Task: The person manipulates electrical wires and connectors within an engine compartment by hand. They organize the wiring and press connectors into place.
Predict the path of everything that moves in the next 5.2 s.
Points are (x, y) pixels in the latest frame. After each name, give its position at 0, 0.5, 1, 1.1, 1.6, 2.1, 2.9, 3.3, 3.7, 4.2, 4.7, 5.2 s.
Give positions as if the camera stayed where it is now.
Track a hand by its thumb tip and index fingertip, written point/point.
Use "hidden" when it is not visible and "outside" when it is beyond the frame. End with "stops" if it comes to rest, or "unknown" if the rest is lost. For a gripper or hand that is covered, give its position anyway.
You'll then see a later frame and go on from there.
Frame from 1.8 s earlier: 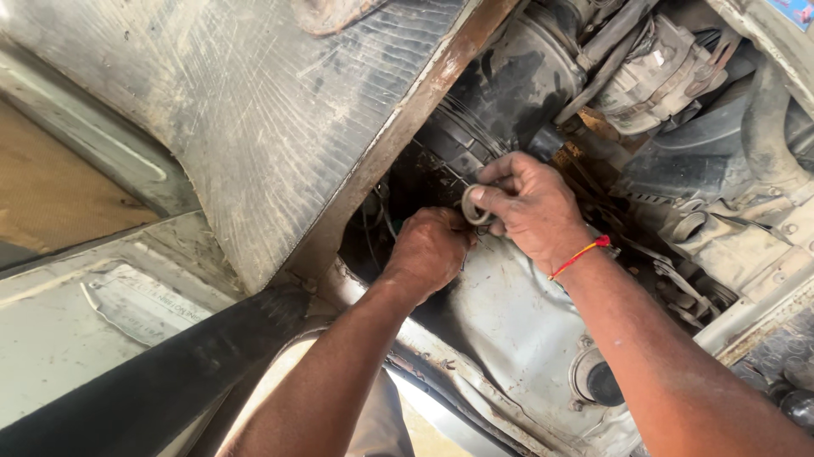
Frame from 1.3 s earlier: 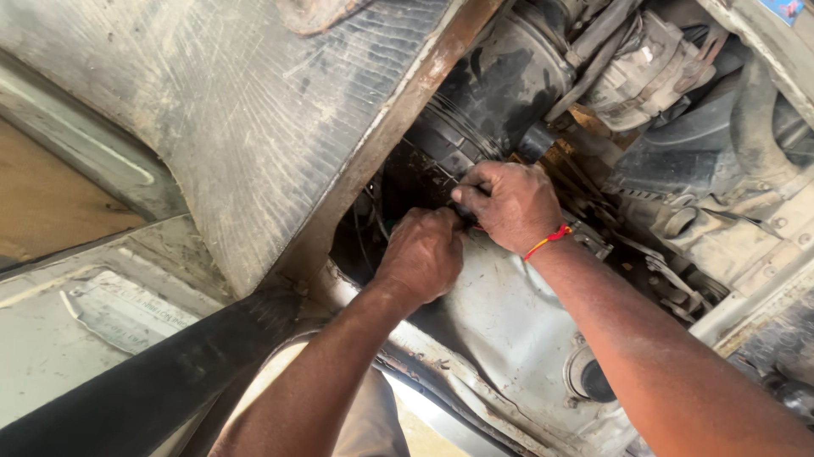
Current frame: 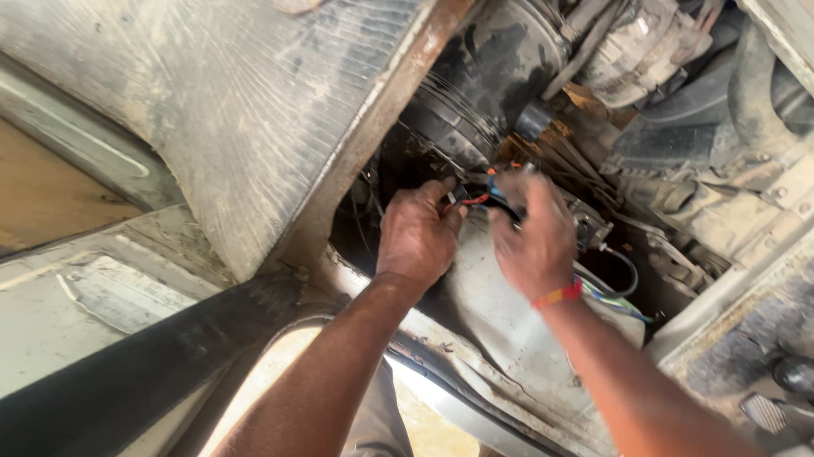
roll of black electrical tape: (464, 209) (470, 220) (475, 222) (485, 222) (482, 212) (487, 239) hidden hidden (463, 235) (475, 237) (473, 192) (452, 175)
bundle of red and black wires: (473, 199) (472, 197) (469, 203) (473, 204) (474, 209) (474, 214) (469, 215) (467, 211) (466, 199) (469, 207) (460, 214) (462, 208)
left hand: (462, 210)/(451, 185) (460, 210)/(450, 184) (456, 207)/(455, 201) (457, 206)/(455, 199) (450, 208)/(451, 204) (453, 210)/(455, 208) (465, 217)/(460, 224) (460, 212)/(455, 213) (452, 203)/(453, 206) (451, 210)/(454, 206) (450, 209)/(458, 202) (449, 212)/(456, 214)
right hand: (491, 210)/(502, 179) (457, 215)/(464, 213) (465, 237)/(478, 234) (466, 237)/(478, 232) (467, 225)/(474, 220) (479, 232)/(477, 222) (470, 215)/(471, 206) (484, 209)/(474, 199) (454, 243)/(467, 224) (474, 242)/(480, 251) (482, 168)/(473, 175) (458, 188)/(460, 178)

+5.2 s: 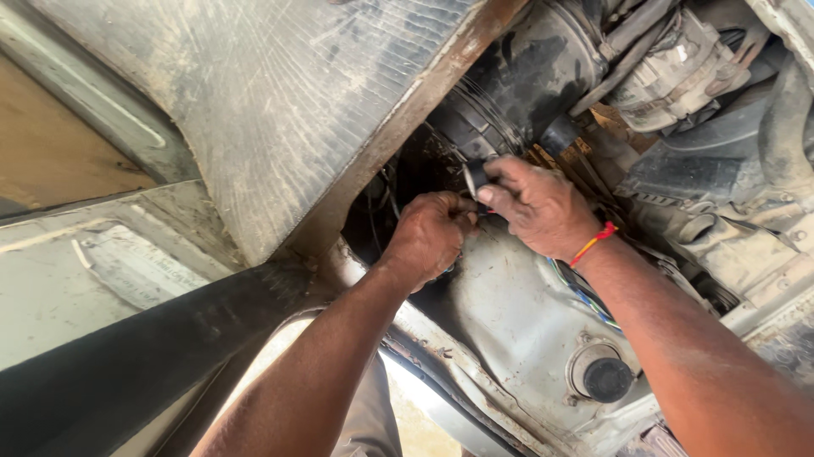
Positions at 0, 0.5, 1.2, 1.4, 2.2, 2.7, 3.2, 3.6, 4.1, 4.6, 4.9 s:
roll of black electrical tape: (477, 179) (487, 192) (488, 213) (488, 219) (509, 202) (482, 176) (498, 183) (497, 195) (496, 209) (483, 178) (473, 178)
bundle of red and black wires: (483, 213) (476, 216) (491, 202) (491, 201) (482, 203) (483, 206) (480, 203) (480, 197) (476, 196) (476, 204) (479, 202)
left hand: (470, 216)/(475, 218) (481, 226)/(471, 197) (478, 208)/(474, 204) (478, 209)/(471, 207) (472, 211)/(466, 209) (479, 216)/(462, 211) (474, 212)/(473, 190) (472, 204)/(466, 203) (465, 204)/(456, 205) (469, 209)/(460, 208) (476, 210)/(467, 203)
right hand: (482, 193)/(484, 183) (485, 187)/(483, 177) (509, 226)/(506, 214) (471, 218)/(476, 203) (488, 209)/(515, 212) (479, 186)/(486, 173) (490, 178)/(496, 170) (488, 223)/(492, 202) (498, 201)/(525, 199) (478, 176)/(494, 153) (477, 177)/(474, 150)

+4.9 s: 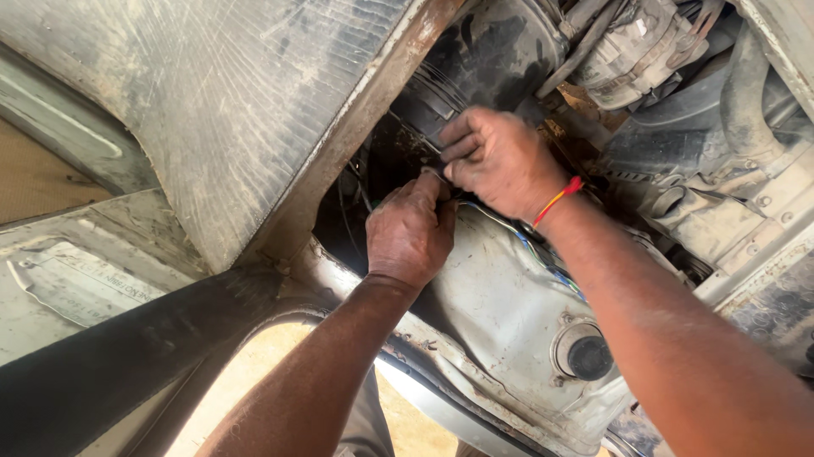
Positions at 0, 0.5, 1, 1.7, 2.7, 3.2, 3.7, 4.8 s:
roll of black electrical tape: (448, 171) (481, 210) (486, 224) (473, 220) (454, 200) (444, 176) hidden hidden
bundle of red and black wires: (455, 196) (457, 190) (469, 202) (450, 203) (477, 191) (468, 201) (464, 198) (466, 213)
left hand: (453, 204)/(444, 197) (442, 194)/(438, 193) (451, 194)/(451, 195) (465, 169)/(470, 179) (443, 231)/(464, 176) (480, 181)/(436, 168) (461, 171)/(427, 179) (435, 207)/(414, 216)
right hand: (452, 170)/(447, 143) (474, 209)/(477, 193) (464, 227)/(481, 219) (463, 242)/(472, 234) (456, 240)/(458, 213) (474, 193)/(474, 192) (468, 218)/(473, 197) (467, 198)/(467, 196)

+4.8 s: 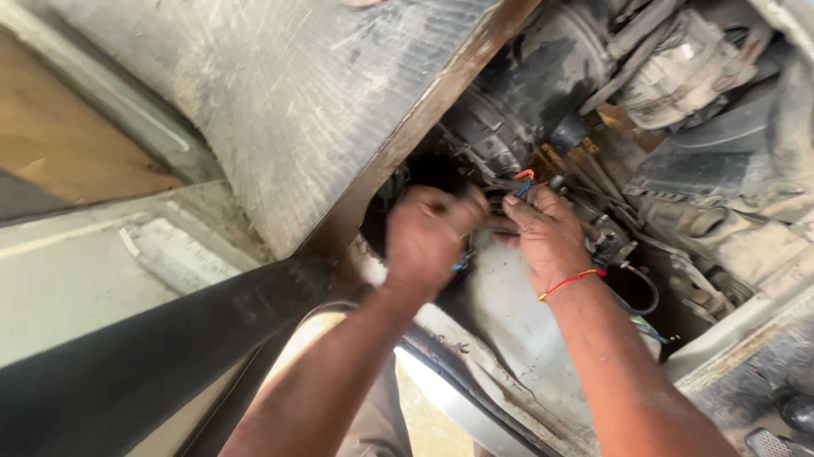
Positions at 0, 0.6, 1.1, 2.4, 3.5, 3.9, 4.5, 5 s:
roll of black electrical tape: hidden (477, 200) (501, 211) (495, 238) (506, 221) (489, 219) (482, 219) (479, 216)
bundle of red and black wires: (504, 216) (502, 208) (500, 201) (504, 216) (487, 205) (493, 195) stops
left hand: (478, 207)/(454, 215) (482, 193)/(456, 178) (475, 213)/(476, 205) (503, 210)/(506, 197) (459, 210)/(478, 200) (475, 199)/(474, 197) (493, 212)/(477, 210) (475, 210)/(488, 193)
right hand: (505, 201)/(505, 200) (514, 208)/(522, 200) (507, 220)/(505, 200) (485, 243)/(499, 232) (498, 233)/(518, 206) (462, 226)/(496, 207) (471, 228)/(502, 211) (478, 227)/(485, 216)

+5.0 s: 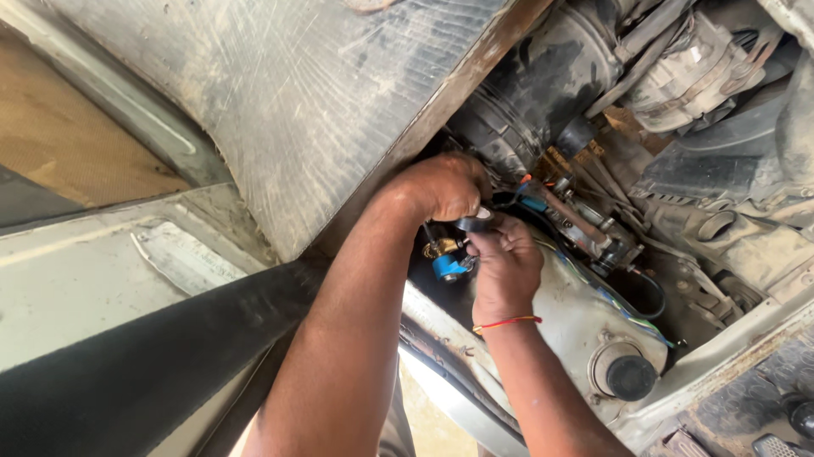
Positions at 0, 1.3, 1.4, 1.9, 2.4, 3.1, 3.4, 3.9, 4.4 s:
roll of black electrical tape: (477, 221) (478, 240) (479, 236) (487, 226) (477, 228) (479, 208) (480, 200) (481, 187) (481, 176)
left hand: (473, 215)/(486, 198) (463, 220)/(479, 208) (466, 215)/(484, 201) (471, 205)/(468, 202) (474, 215)/(472, 208) (486, 206)/(484, 201) (488, 225)/(491, 202) (497, 184)/(460, 182) (491, 192)/(471, 161)
right hand: (476, 232)/(483, 221) (494, 236)/(485, 230) (497, 237)/(486, 227) (466, 234)/(478, 216) (448, 233)/(488, 213) (476, 230)/(489, 209) (502, 217)/(497, 207) (496, 213)/(492, 196) (498, 205)/(499, 196)

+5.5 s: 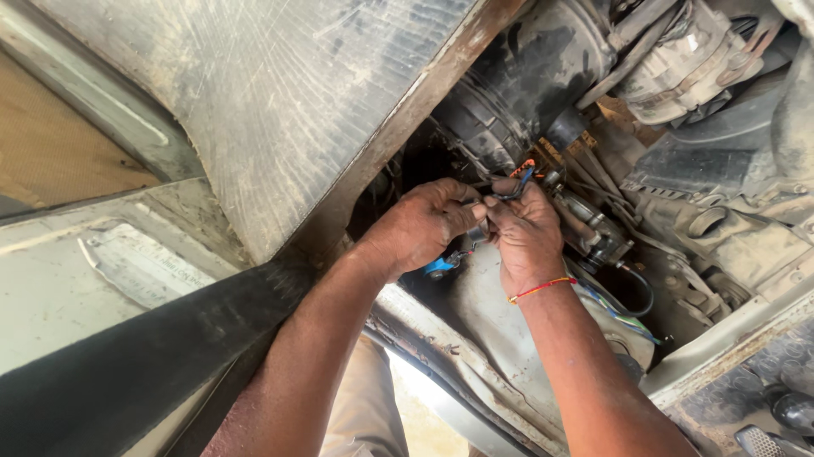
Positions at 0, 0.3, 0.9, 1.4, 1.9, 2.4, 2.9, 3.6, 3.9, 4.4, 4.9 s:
roll of black electrical tape: (477, 226) (487, 224) (499, 204) (484, 182) (484, 172) (459, 182) (469, 183) (484, 185) (480, 205) (447, 214) (462, 224)
bundle of red and black wires: (501, 198) (502, 196) (483, 215) (488, 204) (474, 196) (459, 201) (453, 203) (460, 197) (459, 198) (463, 193) (464, 193)
left hand: (499, 210)/(487, 197) (490, 221)/(476, 200) (482, 177)/(466, 191) (474, 210)/(453, 204) (440, 191)/(439, 190) (438, 193)/(431, 191) (444, 207)/(431, 201) (447, 201)/(438, 194) stops
right hand: (489, 201)/(499, 189) (491, 204)/(497, 186) (504, 210)/(499, 184) (496, 206)/(499, 191) (501, 203)/(501, 202) (462, 174)/(492, 169) (461, 182)/(473, 178) (477, 190)/(504, 169) (494, 198)/(503, 189) (446, 219)/(465, 209) (444, 232)/(471, 214)

